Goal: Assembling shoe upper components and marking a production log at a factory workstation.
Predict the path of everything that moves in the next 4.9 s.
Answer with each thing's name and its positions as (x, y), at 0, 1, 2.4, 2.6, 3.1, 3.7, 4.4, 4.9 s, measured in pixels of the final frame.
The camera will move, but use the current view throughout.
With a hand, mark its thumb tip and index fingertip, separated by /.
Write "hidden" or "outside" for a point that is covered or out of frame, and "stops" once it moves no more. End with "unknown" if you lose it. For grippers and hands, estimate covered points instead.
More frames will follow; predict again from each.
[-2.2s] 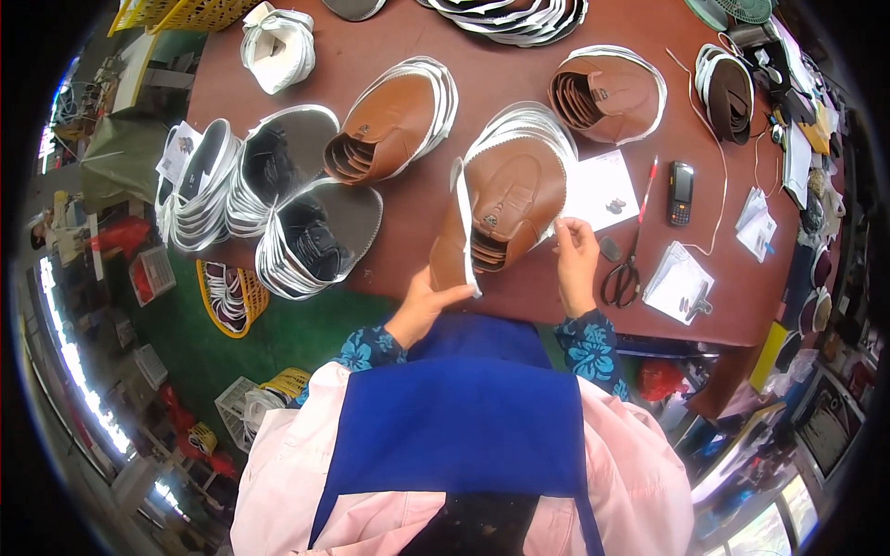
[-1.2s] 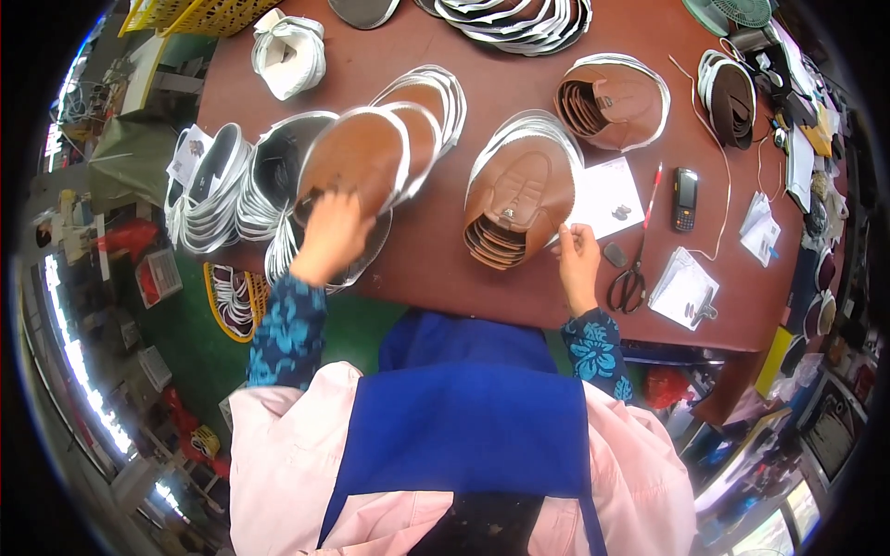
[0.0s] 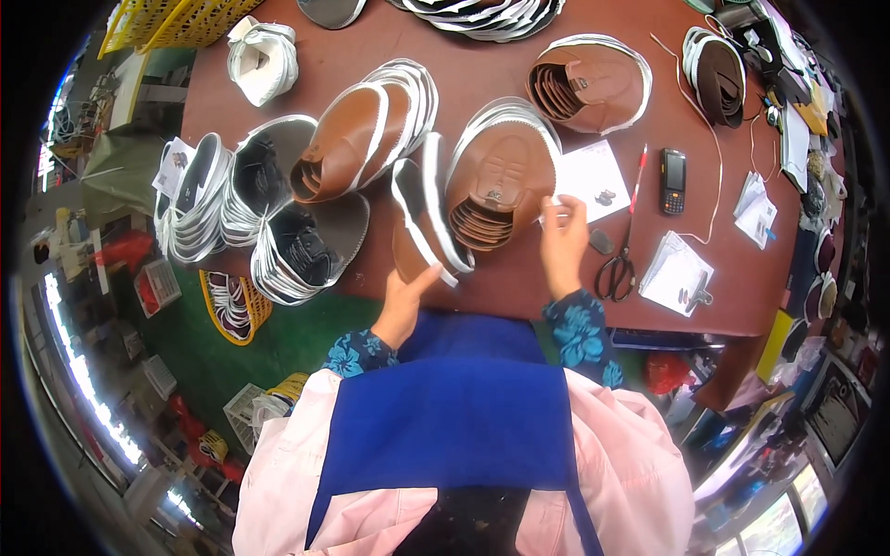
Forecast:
black scissors: (616, 268) (616, 268) (517, 302) (514, 293) (598, 294) (624, 245) stops
brown shoe uppers with white trim: (424, 215) (406, 241) (403, 225) (403, 225) (403, 225) (403, 225) hidden hidden
brown shoe upper with white trim: hidden hidden hidden hidden hidden (441, 195) (415, 229) (420, 191)
left hand: (440, 270)/(439, 254) (433, 294)/(423, 274) (486, 227)/(481, 225) (486, 230)/(482, 228) (512, 247)/(500, 239) (447, 253)/(444, 237) (429, 308)/(416, 299) (509, 248)/(503, 237)
right hand: (544, 204)/(551, 205) (502, 239)/(503, 236) (525, 295)/(506, 317) (531, 280)/(501, 307) (590, 305)/(606, 301) (555, 199)/(555, 197) (492, 241)/(499, 238) (556, 209)/(557, 202)

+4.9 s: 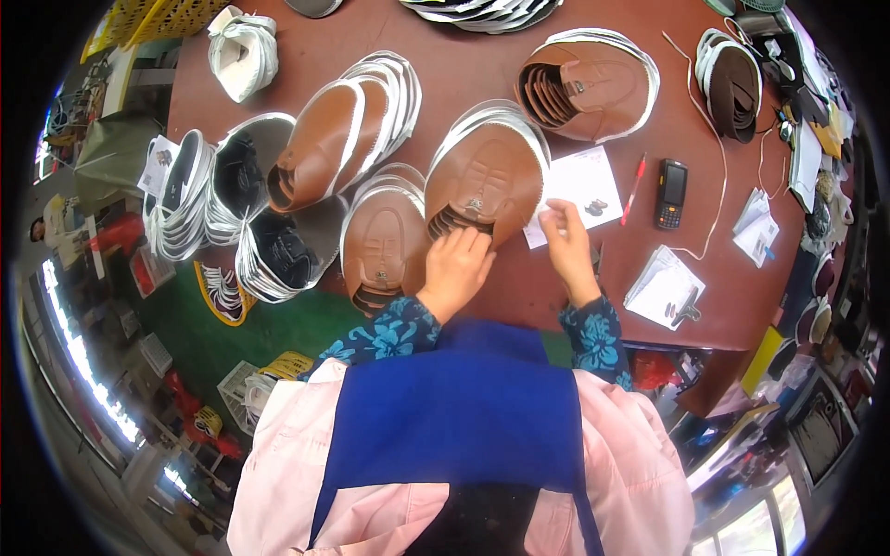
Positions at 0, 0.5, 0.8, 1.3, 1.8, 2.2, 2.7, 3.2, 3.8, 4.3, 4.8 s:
stack of brown shoe uppers: (487, 172) (493, 176) (495, 177) (488, 177) (517, 155) (517, 155) (501, 164) (516, 162) (493, 158) (507, 206) (538, 240)
brown shoe upper with white trim: hidden (405, 202) (368, 181) (327, 136) (318, 144) stops
bunch of brown shoe uppers: hidden hidden hidden hidden (425, 188) (458, 191) (417, 183) (444, 194) (407, 181) (404, 185) (365, 296)
left hand: (490, 258)/(483, 247) (404, 248)/(405, 226) (373, 267)/(352, 241) (342, 188)/(325, 175) (440, 252)/(442, 239) (459, 259)/(448, 229) (419, 240)/(412, 210) (449, 265)/(441, 237) (412, 235)/(408, 210) (417, 252)/(401, 202) (387, 339)/(384, 315)
right hand: (542, 219)/(545, 210) (538, 196)/(539, 196) (540, 198)/(541, 202) (539, 198)/(541, 202) (539, 202)/(544, 205) (515, 213)/(515, 212) (544, 179)/(552, 182) (537, 187)/(546, 195) (543, 178)/(539, 179) (573, 226)/(570, 203) (599, 239)/(597, 207)

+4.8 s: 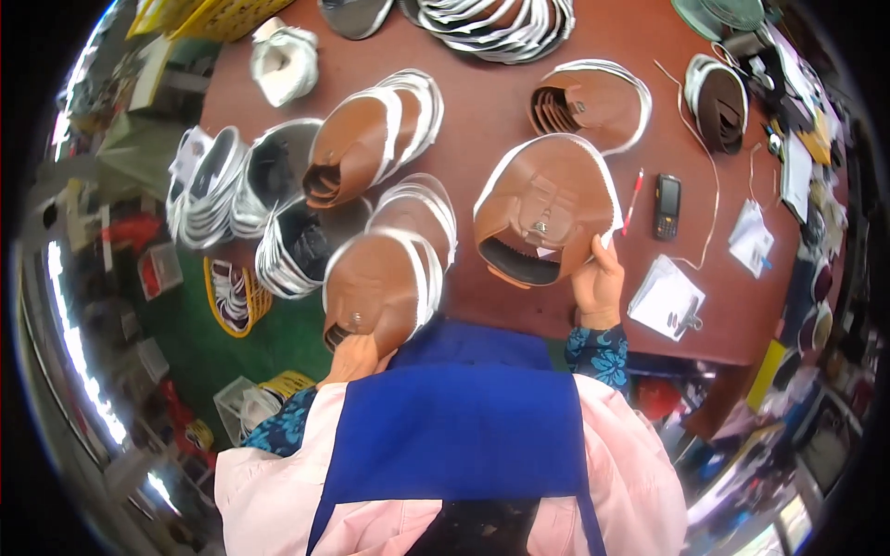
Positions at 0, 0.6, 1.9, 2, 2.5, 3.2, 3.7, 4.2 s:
white production log sheet: (586, 200) (586, 200) (586, 200) (586, 200) (586, 200) (586, 200) (571, 204) (560, 209)
stack of brown shoe uppers: (547, 208) (535, 249) (535, 264) (531, 261) (394, 259) (414, 236) (470, 250) (476, 276)
bunch of brown shoe uppers: (381, 289) (403, 255) (403, 255) (403, 255) hidden hidden hidden hidden
left hand: (398, 337)/(397, 312) (487, 297)/(494, 301) (395, 287)/(410, 294) (400, 302)/(404, 322) (415, 321)/(407, 313) (415, 305)/(416, 286) (390, 216)/(418, 222) (473, 207)/(478, 175)
right hand: (600, 239)/(598, 212) (591, 267)/(586, 226) (573, 297)/(565, 259) (568, 294)/(558, 260) (442, 257)/(436, 243) (481, 233)/(469, 241) (601, 208)/(618, 196) (595, 215)/(610, 211)

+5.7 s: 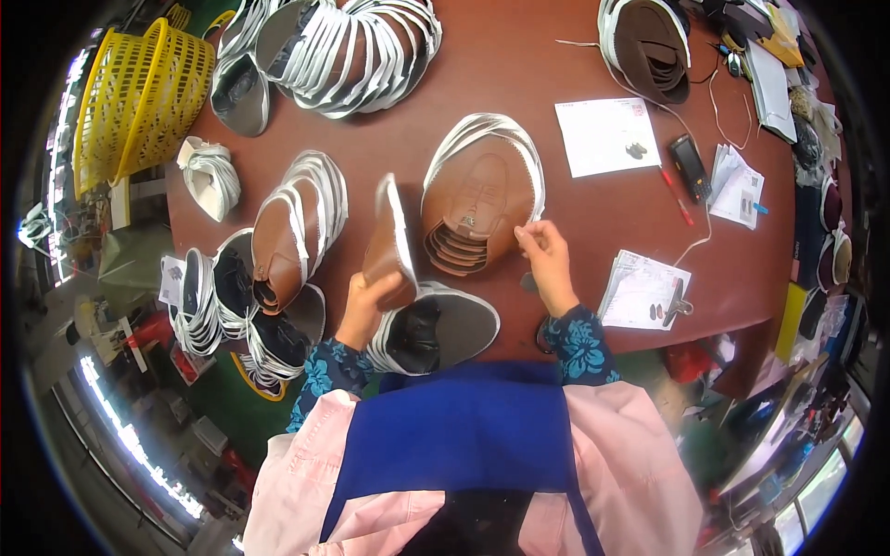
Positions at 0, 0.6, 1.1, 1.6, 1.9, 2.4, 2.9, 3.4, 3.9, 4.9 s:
short stack of brown shoe uppers: (481, 195) (501, 178) (484, 192) (487, 191) (479, 189) stops
brown shoe uppers with white trim: (389, 243) (434, 220) (381, 217) (266, 272) (272, 257) (270, 266) stops
brown shoe upper with metal badge: hidden hidden hidden hidden hidden hidden (479, 197) (456, 224) (469, 332) (468, 407)
left hand: (403, 278)/(411, 267) (456, 282)/(440, 256) (398, 277)/(388, 257) (297, 318)/(274, 295) (287, 303)/(266, 287) (463, 283)/(461, 265) (477, 270)/(470, 266) (430, 246)/(437, 240) (445, 324)/(444, 319) (449, 413)/(454, 402)
right hand: (519, 232)/(527, 225) (513, 235)/(516, 229) (541, 216)/(545, 218) (547, 223)/(552, 224) (469, 230)/(470, 222) (553, 228)/(547, 243) (537, 223)/(537, 223) (491, 271)/(497, 269) (463, 291)/(461, 287) (467, 386)/(476, 391)

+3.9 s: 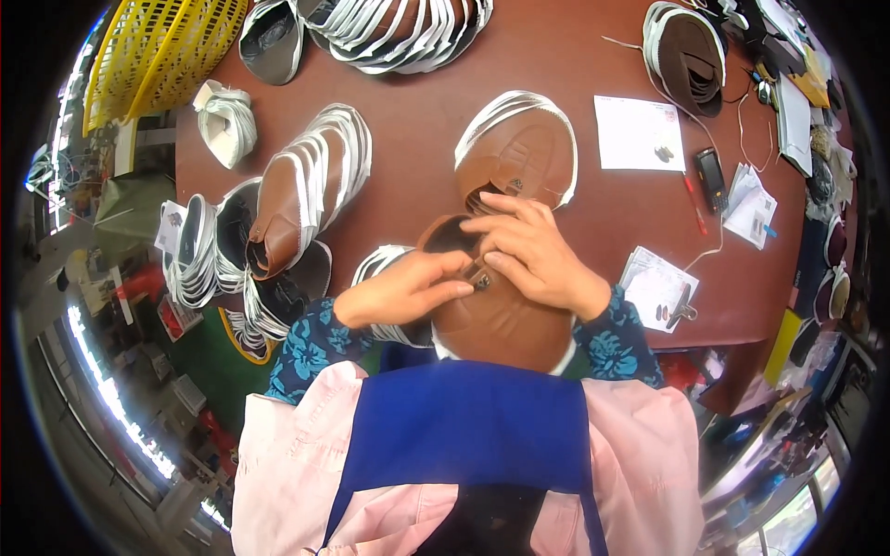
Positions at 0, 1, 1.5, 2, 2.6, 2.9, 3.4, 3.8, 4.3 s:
short stack of brown shoe uppers: (516, 152) (516, 152) (516, 152) (516, 152) (516, 152) (516, 152) (527, 154) (517, 155) (522, 119)
brown shoe upper with metal badge: (498, 299) (497, 375) (487, 368) (480, 359) (471, 335) (494, 331) (419, 169) (430, 148) (439, 148)
brown shoe upper with metal badge: hidden hidden hidden hidden hidden hidden (526, 164) (518, 163) (527, 188)
left hand: (470, 290)/(468, 285) (468, 383)/(474, 372) (468, 373)/(455, 368) (460, 375)/(446, 368) (465, 355)/(439, 349) (464, 330)/(439, 334) (393, 246)/(398, 201) (447, 194)/(441, 182) (463, 209)/(456, 183)
right hand: (495, 257)/(491, 253) (495, 354)/(500, 361) (485, 351)/(502, 357) (474, 348)/(492, 354) (472, 351)/(489, 349) (475, 325)/(479, 329) (500, 191)/(507, 186) (523, 180)/(528, 177) (523, 215)/(530, 214)

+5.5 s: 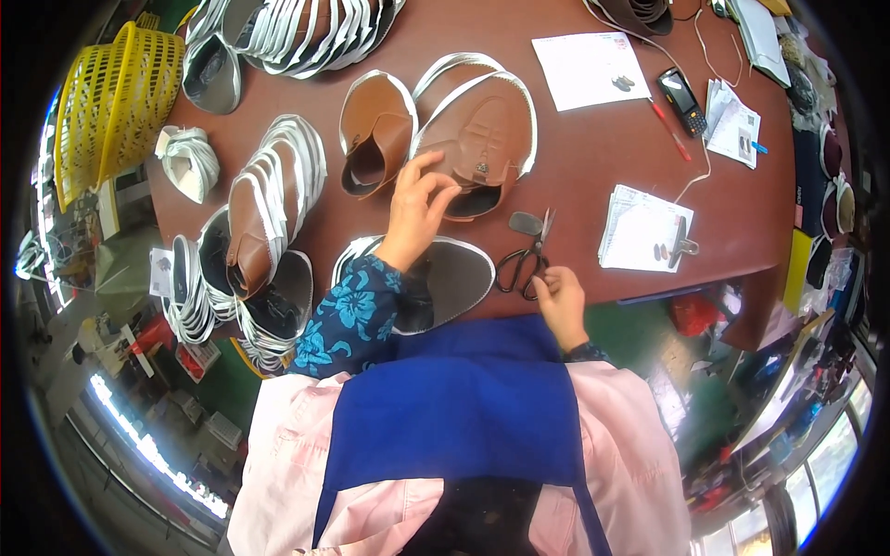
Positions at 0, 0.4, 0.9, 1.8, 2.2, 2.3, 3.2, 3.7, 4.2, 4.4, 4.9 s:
black scissors: (528, 263) (530, 265) (502, 245) (512, 224) (513, 228) (513, 225) (555, 267) (555, 267) (555, 267) (555, 267) hidden
short stack of brown shoe uppers: (458, 81) (458, 81) (458, 81) (458, 81) (458, 81) (458, 81) (458, 81) (458, 81) (460, 120) stops
brown shoe upper with metal badge: (377, 133) (377, 133) (377, 133) (377, 133) (377, 133) (377, 133) (390, 148) (412, 166) (360, 170) (377, 169) (388, 168)
brown shoe upper with metal badge: (477, 143) (480, 144) (480, 143) (480, 143) (478, 144) (478, 143) (479, 145) (464, 143) (385, 153) (401, 152) (407, 147)
left hand: (456, 189)/(452, 184) (457, 197)/(453, 189) (458, 198)/(455, 189) (453, 200)/(452, 191) (452, 202)/(451, 194) (454, 203)/(452, 196) (399, 192)/(389, 168) (442, 229)/(420, 207) (390, 222)/(384, 202) (414, 231)/(410, 208) (424, 227)/(415, 207)
right hand: (539, 281)/(551, 276) (526, 276)/(547, 269) (507, 265)/(522, 236) (511, 247)/(523, 213) (509, 249)/(522, 219) (507, 245)/(521, 216) (546, 162)/(550, 155) (477, 150)/(480, 143) (530, 113)/(537, 122) (529, 129)/(537, 135) (522, 140)/(517, 146)

